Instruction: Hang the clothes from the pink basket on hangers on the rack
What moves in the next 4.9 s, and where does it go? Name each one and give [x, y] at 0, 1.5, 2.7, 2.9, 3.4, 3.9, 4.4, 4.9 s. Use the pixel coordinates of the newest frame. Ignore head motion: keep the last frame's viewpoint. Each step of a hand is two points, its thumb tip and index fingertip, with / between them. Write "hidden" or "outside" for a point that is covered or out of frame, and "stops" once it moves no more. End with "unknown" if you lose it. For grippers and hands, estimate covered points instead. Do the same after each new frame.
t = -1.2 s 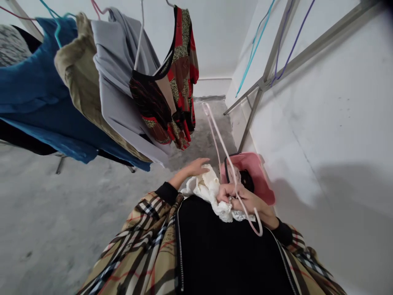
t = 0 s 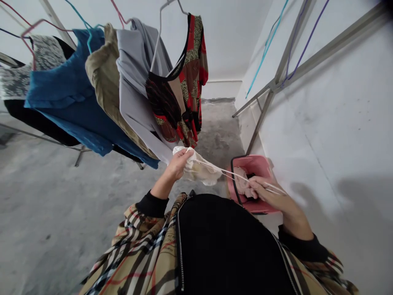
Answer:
white lace top: [198, 167] [200, 173] [203, 176] [202, 174] [202, 172] [224, 178] [230, 162] [223, 96]
pale pink hanger: [232, 175] [222, 163] [197, 163] [197, 162] [204, 163] [228, 153] [241, 121] outside
left hand: [195, 151]/[193, 155] [199, 171]/[205, 162] [175, 169]/[175, 163] [176, 168]/[177, 164] [184, 167]/[186, 164] [170, 163]/[172, 162] [177, 163]/[175, 156] [182, 170]/[181, 163]
right hand: [250, 182]/[248, 190] [220, 166]/[221, 165] [239, 171]/[237, 164] [248, 164]/[247, 156] [241, 169]/[233, 165] [271, 168]/[263, 163] [279, 153]/[274, 146] [253, 71]/[253, 43]

